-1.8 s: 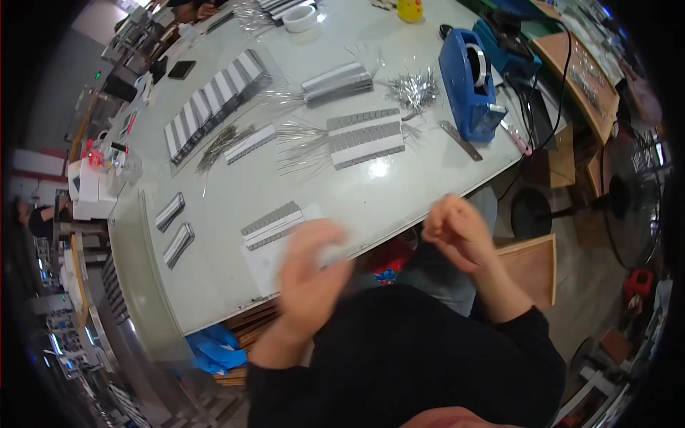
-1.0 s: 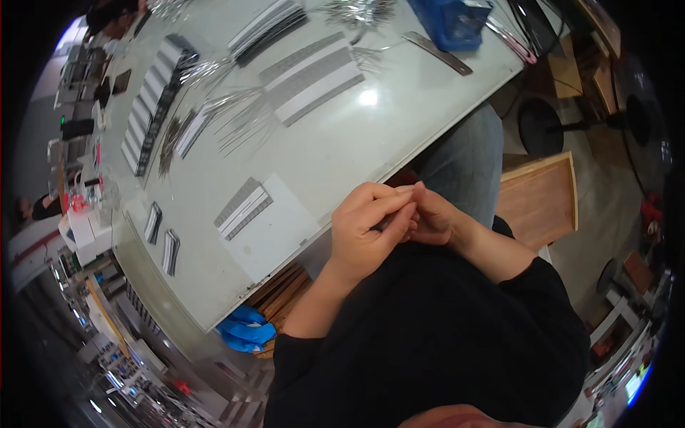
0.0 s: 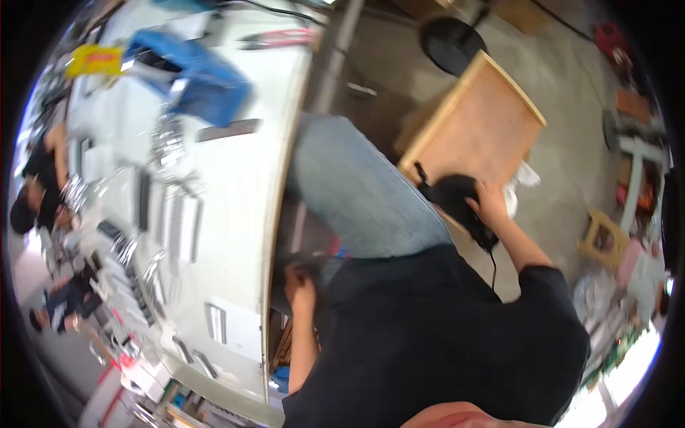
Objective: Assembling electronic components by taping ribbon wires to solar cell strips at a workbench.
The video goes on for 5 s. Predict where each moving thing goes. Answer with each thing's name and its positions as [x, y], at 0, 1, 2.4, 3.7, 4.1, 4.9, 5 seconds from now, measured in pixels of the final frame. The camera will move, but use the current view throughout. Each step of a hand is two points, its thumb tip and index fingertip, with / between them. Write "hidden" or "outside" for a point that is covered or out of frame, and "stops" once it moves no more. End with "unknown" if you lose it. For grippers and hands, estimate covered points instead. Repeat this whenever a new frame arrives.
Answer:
black fabric pouch: [460, 203] [480, 197] [476, 163] [336, 12] [275, 29] [277, 50] [273, 52]
blue tape dispenser: [190, 77] [190, 77] [190, 77] [166, 68] [163, 80] [167, 81] [163, 86]
left hand: [303, 271]/[298, 265] [297, 370]/[292, 380] [306, 264]/[295, 256] [236, 82]/[163, 65] [216, 114]/[143, 112] [215, 116]/[152, 110] [217, 118]/[152, 115]
right hand: [468, 201]/[477, 188] [491, 189]/[491, 182] [486, 152]/[484, 148] outside outside [186, 24]/[198, 11] [194, 25]/[202, 9]

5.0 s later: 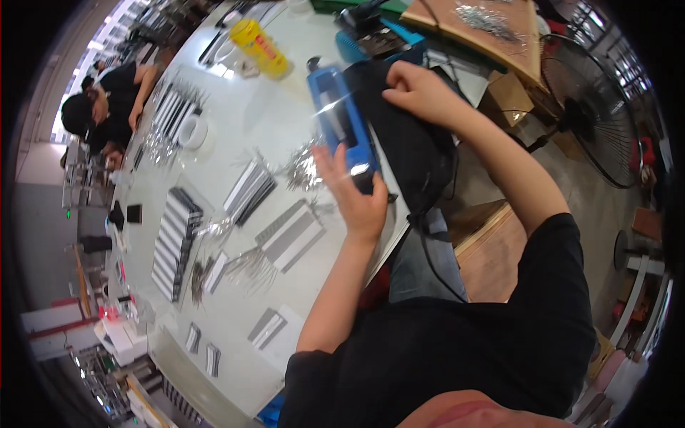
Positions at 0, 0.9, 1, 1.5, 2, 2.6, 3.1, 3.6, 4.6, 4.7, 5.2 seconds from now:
blue tape dispenser: [341, 123] [349, 135] stops
gray and white solar cell strip: [298, 244] [298, 244] [298, 244] [298, 244] [298, 244] [301, 244] [322, 279] [327, 275] stops
left hand: [374, 175]/[339, 145] [394, 307]/[402, 301] [415, 306]/[428, 299] [461, 294]/[479, 273] [374, 344]/[374, 333] [338, 311]/[330, 299] [343, 315]/[328, 303] [351, 309]/[330, 293] stops

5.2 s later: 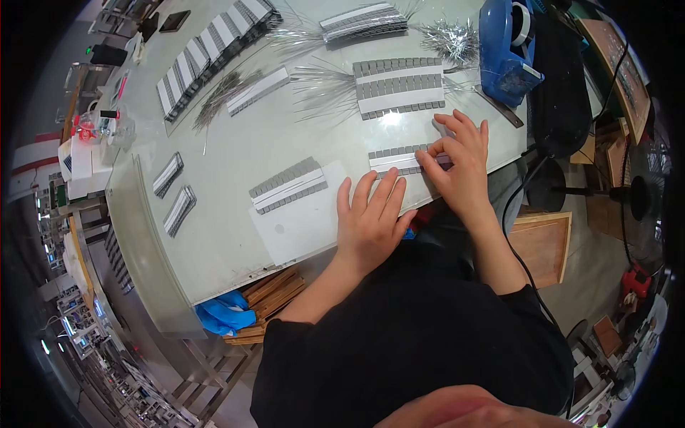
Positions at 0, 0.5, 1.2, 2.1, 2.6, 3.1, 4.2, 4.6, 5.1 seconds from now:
gray and white solar cell strip: [410, 159] [415, 159] [419, 156] [415, 161] [412, 166] [412, 163] [310, 190] [292, 196] [292, 196]
gray and white solar cell strip: [400, 100] [400, 100] [400, 100] [400, 100] [400, 100] [400, 100] [400, 100] [403, 111] [413, 151]
left hand: [407, 212]/[401, 183] [418, 210]/[418, 177] [428, 204]/[431, 171] [434, 206]/[432, 171] [430, 206]/[429, 175] [431, 205]/[432, 173] [328, 213]/[310, 183] [351, 217]/[341, 190] [417, 210]/[409, 171]
right hand: [422, 156]/[434, 157] [434, 151]/[446, 149] [523, 61]/[530, 55] [459, 153]/[458, 147] [441, 162]/[445, 157] [441, 152]/[449, 142] [447, 128]/[450, 110] [420, 149]/[422, 122] [468, 178]/[480, 156]

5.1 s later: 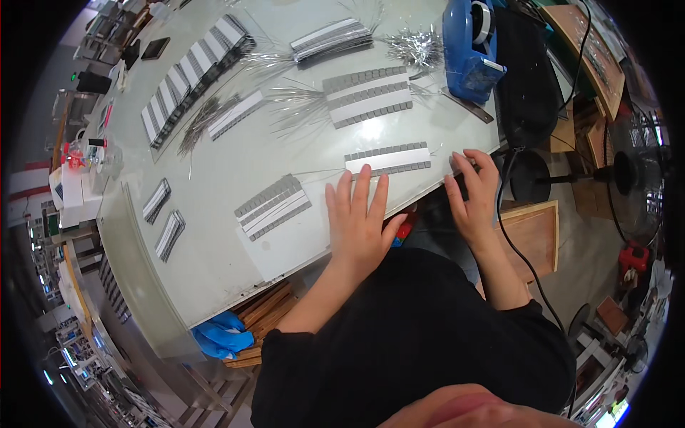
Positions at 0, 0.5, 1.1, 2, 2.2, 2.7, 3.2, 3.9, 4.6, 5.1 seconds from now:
gray and white solar cell strip: [387, 159] [389, 161] [396, 164] [398, 165] [398, 166] stops
left hand: [398, 216]/[385, 178] [401, 215]/[386, 178] [403, 222]/[391, 187] [400, 218]/[389, 181] [415, 215]/[408, 174] [415, 211]/[414, 174] unknown
right hand: [445, 180]/[454, 156] [422, 186]/[429, 155] [341, 180]/[349, 164] [418, 159]/[429, 161] [420, 159]/[430, 158] [502, 68]/[510, 62] [489, 61]/[503, 53] [436, 156]/[433, 152] [430, 167]/[431, 163] [427, 155]/[433, 144]

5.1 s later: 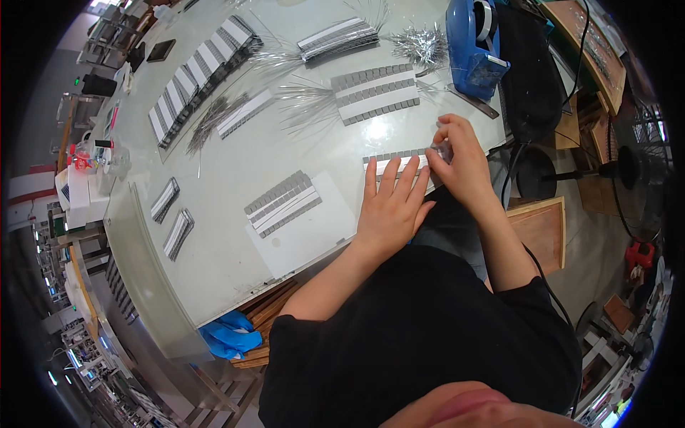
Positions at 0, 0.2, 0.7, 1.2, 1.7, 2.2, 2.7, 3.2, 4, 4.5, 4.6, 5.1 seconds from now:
gray and white solar cell strip: [406, 166] [403, 166] [397, 197] [297, 214] [286, 210] stops
gray and white solar cell strip: [379, 103] [379, 103] [379, 103] [375, 103] [389, 149] [396, 148] stops
left hand: [428, 204]/[424, 171] [428, 204]/[417, 165] [408, 213]/[401, 183] [318, 228]/[297, 205] [316, 224]/[295, 203] [405, 199]/[392, 165] [408, 200]/[392, 168] [411, 202]/[394, 170] [410, 204]/[394, 172] [409, 204]/[396, 171] [412, 201]/[402, 167] [424, 196]/[420, 160]
right hand: [433, 150]/[439, 139] [447, 133]/[455, 119] [409, 134]/[406, 109] [396, 105]/[383, 86] [424, 167]/[408, 150] [448, 167]/[456, 145] [431, 170]/[435, 144] [416, 175]/[416, 147] [409, 143]/[418, 145] [425, 143]/[433, 146] stops

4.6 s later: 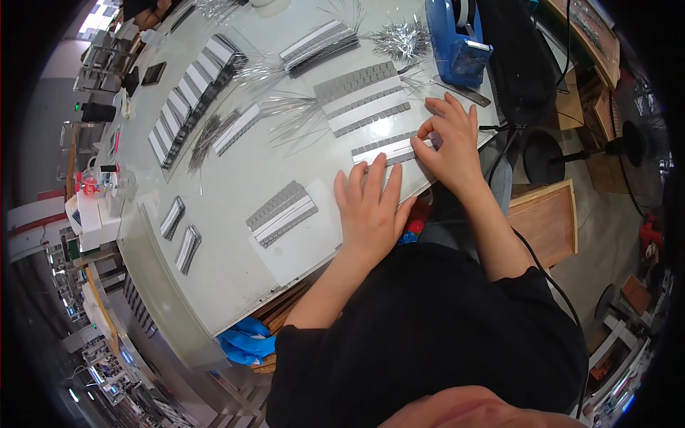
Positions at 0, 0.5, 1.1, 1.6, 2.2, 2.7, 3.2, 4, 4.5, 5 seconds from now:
gray and white solar cell strip: [393, 151] [390, 149] [395, 148] [393, 149] [396, 151] [396, 153] [394, 157] [389, 208] [289, 228] [294, 220]
gray and white solar cell strip: [369, 112] [369, 112] [369, 112] [369, 112] [369, 112] [369, 112] [369, 112] [374, 112] [382, 147] [384, 153]
left hand: [409, 200]/[394, 167] [422, 194]/[413, 158] [422, 195]/[418, 157] [425, 196]/[415, 158] [427, 196]/[418, 161] [429, 197]/[415, 159] [424, 194]/[405, 156] [402, 223]/[384, 197] [302, 235]/[275, 222] [304, 232]/[279, 217]
right hand: [418, 140]/[426, 139] [416, 141]/[424, 139] [472, 39]/[480, 31] [481, 55]/[498, 50] [434, 137]/[432, 132] [421, 145]/[423, 139] [436, 115]/[440, 98] [401, 127]/[390, 113] [413, 165]/[398, 148] [413, 171]/[400, 153]

